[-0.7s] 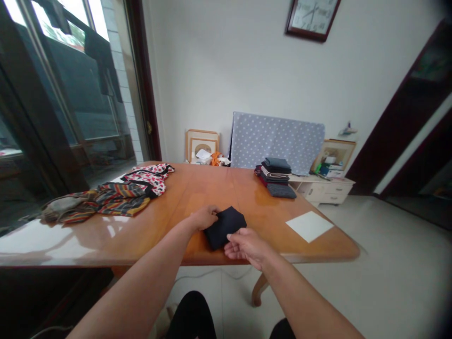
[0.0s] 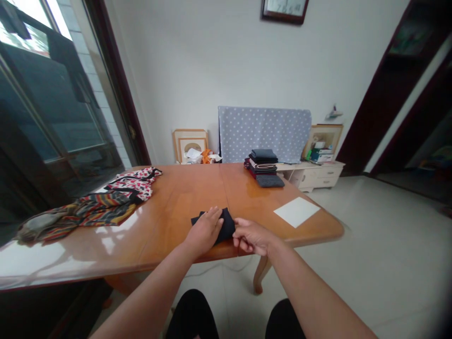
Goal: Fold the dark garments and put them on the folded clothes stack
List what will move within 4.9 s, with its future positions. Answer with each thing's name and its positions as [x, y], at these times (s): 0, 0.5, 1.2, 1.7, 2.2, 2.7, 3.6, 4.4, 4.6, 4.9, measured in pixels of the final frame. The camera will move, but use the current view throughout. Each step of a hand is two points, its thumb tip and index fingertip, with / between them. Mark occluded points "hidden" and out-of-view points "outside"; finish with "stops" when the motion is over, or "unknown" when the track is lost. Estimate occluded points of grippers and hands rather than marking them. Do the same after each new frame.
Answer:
dark navy garment: [220, 226] [223, 228] [215, 231] [216, 228] [222, 226] [222, 222] [223, 290] [235, 239] [229, 239] [226, 233]
left hand: [221, 222]/[222, 212] [224, 225]/[225, 213] [206, 219]/[204, 220] [207, 215]/[208, 213] [228, 239]/[226, 218] [224, 236]/[227, 222] [213, 269]/[222, 255] [236, 239]/[235, 229] [216, 227]/[219, 226] [199, 216]/[203, 221]
right hand: [236, 238]/[230, 228] [231, 231]/[232, 236] [232, 232]/[233, 238] [232, 231]/[235, 239] [238, 231]/[238, 236] [229, 233]/[234, 236] [252, 250]/[242, 251] [239, 228]/[237, 226] [244, 219]/[240, 219] [254, 215]/[251, 215]

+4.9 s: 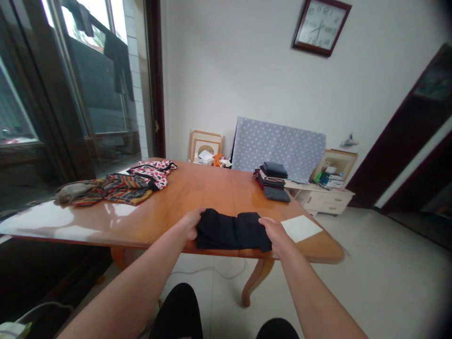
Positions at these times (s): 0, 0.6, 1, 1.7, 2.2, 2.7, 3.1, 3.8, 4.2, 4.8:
dark navy garment: [232, 231] [230, 230] [232, 230] [237, 231] [238, 233] [239, 231] [240, 231] [240, 225] stops
left hand: [211, 210]/[214, 216] [209, 216]/[212, 207] [216, 226]/[217, 222] [199, 212]/[200, 209] [198, 219]/[196, 221] unknown
right hand: [260, 220]/[257, 220] [252, 230]/[256, 227] [261, 229]/[260, 229] [285, 231]/[288, 232] [278, 239]/[274, 230] [288, 244]/[280, 237] [285, 228]/[281, 220] [278, 214]/[277, 213] [286, 226]/[281, 224] [285, 240]/[278, 234]

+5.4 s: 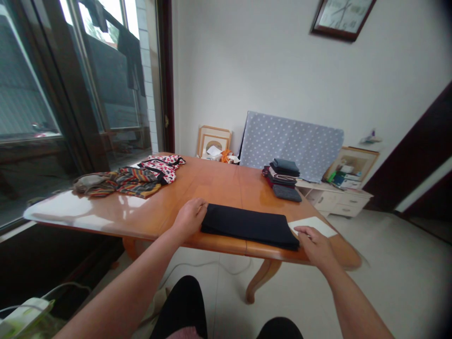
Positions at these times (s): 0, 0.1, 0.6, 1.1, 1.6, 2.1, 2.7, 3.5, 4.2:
left hand: [207, 207]/[210, 210] [216, 205]/[220, 205] [231, 227]/[227, 209] [231, 230]/[225, 207] [226, 221]/[221, 205] [245, 221]/[240, 206] [248, 230]/[242, 212] stops
right hand: [300, 233]/[294, 230] [296, 227]/[291, 225] [274, 213]/[271, 211] [250, 215]/[260, 209] [268, 218]/[279, 214] [268, 218]/[279, 214] [290, 216]/[289, 220] [278, 228]/[285, 227] [281, 224]/[280, 224]

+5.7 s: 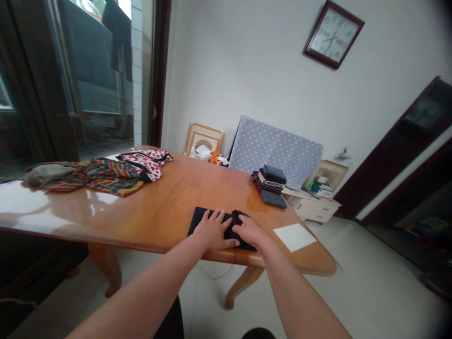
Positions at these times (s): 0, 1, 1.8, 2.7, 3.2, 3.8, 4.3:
left hand: [240, 245]/[233, 220] [229, 225]/[233, 217] [239, 237]/[241, 220] [203, 210]/[196, 216] unknown
right hand: [235, 227]/[233, 224] [234, 242]/[230, 232] [265, 233]/[261, 225] [238, 237]/[238, 222] stops

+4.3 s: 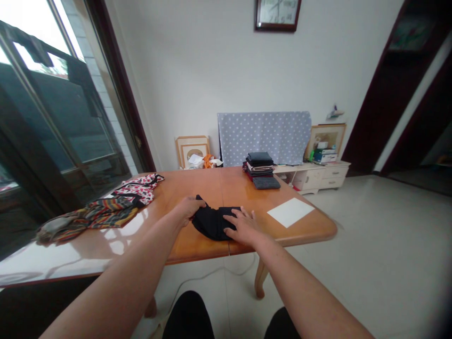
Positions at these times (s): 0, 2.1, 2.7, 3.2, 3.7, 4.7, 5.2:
dark navy garment: [214, 221] [231, 222] [224, 233] [207, 269] [195, 292] [204, 306] [200, 300]
right hand: [226, 231]/[225, 217] [236, 222]/[237, 219] [235, 235]/[232, 222] [222, 266]/[222, 249] [206, 273]/[208, 264] [200, 294]/[203, 273] [228, 269]/[224, 251]

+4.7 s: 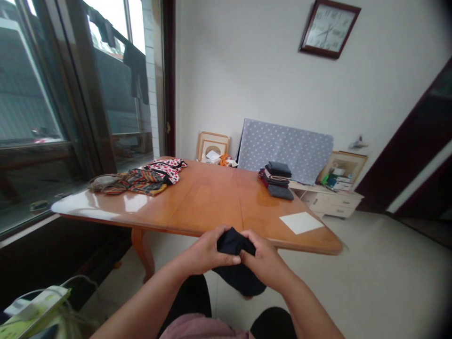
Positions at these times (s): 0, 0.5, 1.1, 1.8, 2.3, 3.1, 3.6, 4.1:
dark navy garment: [238, 261] [235, 256] [229, 246] [232, 250] [237, 261] [249, 211] [236, 222] [241, 220]
left hand: [238, 259]/[236, 238] [227, 233]/[229, 232] [218, 224]/[220, 223] [223, 229]/[222, 226] [236, 235]/[237, 235] [236, 203]/[246, 211] unknown
right hand: [237, 251]/[236, 240] [262, 238]/[253, 229] [252, 248]/[251, 236] [250, 256]/[250, 232] [247, 268]/[242, 256] [254, 215]/[257, 213] [235, 209]/[242, 215] [248, 211]/[246, 211]

